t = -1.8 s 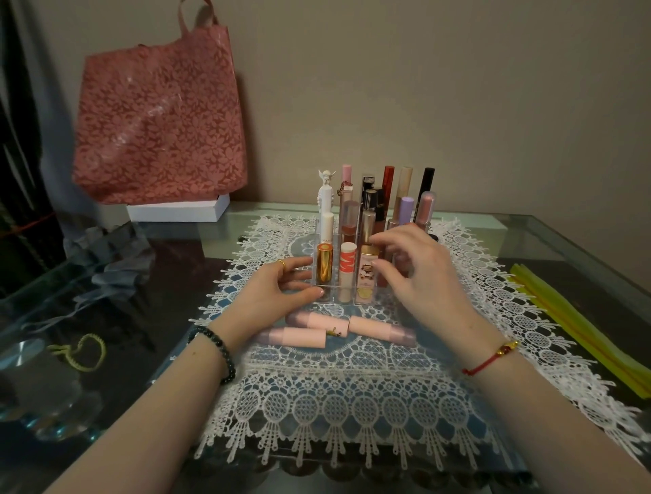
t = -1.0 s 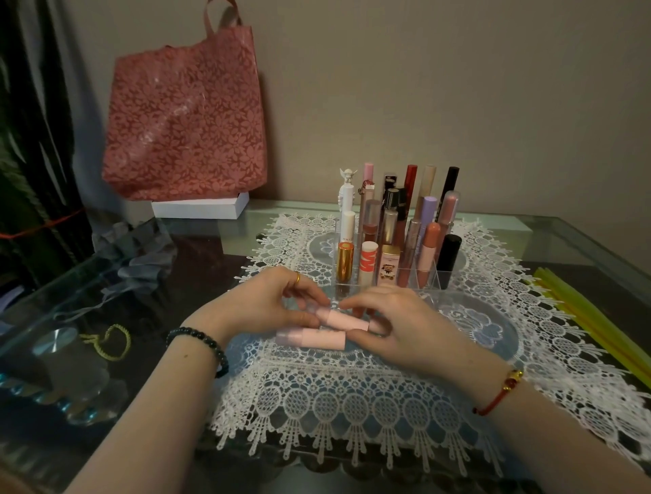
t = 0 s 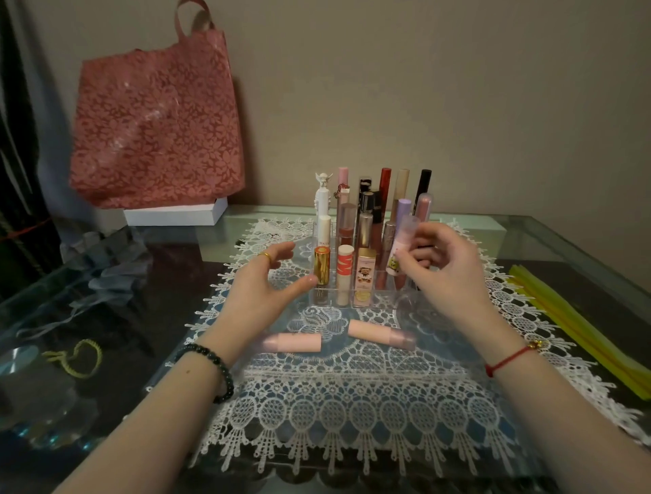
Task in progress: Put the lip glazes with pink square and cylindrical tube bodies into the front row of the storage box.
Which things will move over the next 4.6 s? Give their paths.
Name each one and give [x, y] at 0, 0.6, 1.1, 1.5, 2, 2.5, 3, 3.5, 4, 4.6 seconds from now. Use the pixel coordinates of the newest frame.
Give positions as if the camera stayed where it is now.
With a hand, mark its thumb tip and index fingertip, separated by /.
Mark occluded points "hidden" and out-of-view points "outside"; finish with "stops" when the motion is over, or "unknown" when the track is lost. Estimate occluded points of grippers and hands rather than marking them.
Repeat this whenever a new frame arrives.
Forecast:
pink cylindrical lip glaze tube: [401, 247] [391, 260] [386, 275] stops
pink cylindrical lip glaze tube: [288, 342] [288, 342] [288, 342] [288, 342] [287, 341] [321, 300] [373, 264] [415, 246] [406, 265] [405, 279]
left hand: [319, 278]/[299, 238] [321, 298]/[312, 264] [320, 297]/[313, 266] [311, 275]/[307, 261] [290, 362]/[294, 331] [318, 296]/[332, 275] [375, 257]/[369, 209] [335, 265]/[294, 210] [336, 300]/[315, 247] [341, 295]/[313, 245]
right hand: [392, 247]/[402, 232] [383, 269]/[384, 236] [382, 274]/[380, 252] [380, 261]/[375, 233] [304, 340]/[287, 302] [327, 303]/[314, 275] [370, 271]/[370, 242] [409, 242]/[420, 225] [400, 269]/[400, 240] [400, 269]/[401, 250]

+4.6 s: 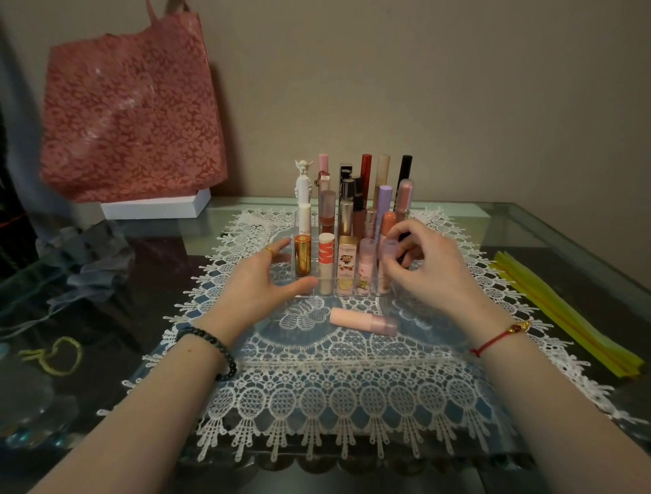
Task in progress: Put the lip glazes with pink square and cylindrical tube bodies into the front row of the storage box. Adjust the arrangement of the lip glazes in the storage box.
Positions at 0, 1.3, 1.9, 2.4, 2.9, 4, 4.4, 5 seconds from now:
pink cylindrical lip glaze tube: [363, 322] [362, 257] [438, 222] [415, 259] [412, 266] [400, 257] stops
left hand: [322, 283]/[295, 234] [352, 282]/[361, 254] [318, 249]/[279, 198] [334, 293]/[289, 231] [330, 290]/[302, 240] [329, 294]/[297, 236] [331, 294]/[300, 236] [330, 293]/[296, 233]
right hand: [381, 256]/[382, 237] [374, 261]/[368, 230] [432, 210]/[444, 192] [405, 246]/[414, 228] [403, 258]/[410, 237] [362, 180]/[346, 160] [363, 181]/[353, 169] [358, 181]/[357, 180]

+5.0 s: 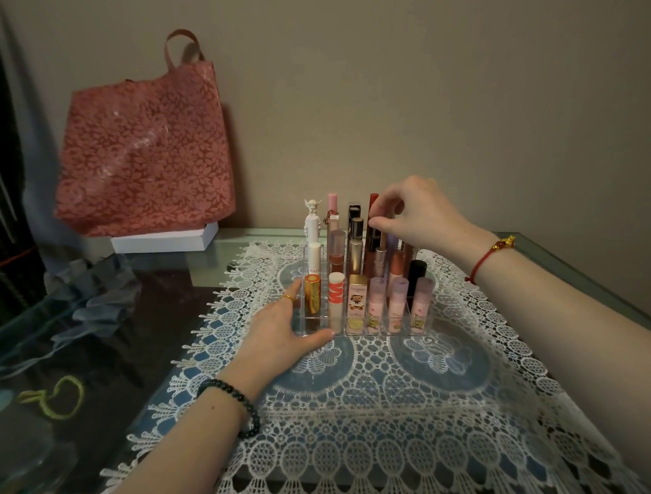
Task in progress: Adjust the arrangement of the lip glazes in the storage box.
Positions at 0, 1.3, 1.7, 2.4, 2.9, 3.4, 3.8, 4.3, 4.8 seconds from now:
right hand: [367, 220]/[366, 219] [326, 270]/[322, 258] [319, 279]/[320, 273] [342, 272]/[340, 264] [350, 288]/[344, 274] [382, 255]/[375, 246] [395, 280]/[391, 273] [389, 278]/[390, 272] [398, 244]/[393, 240]

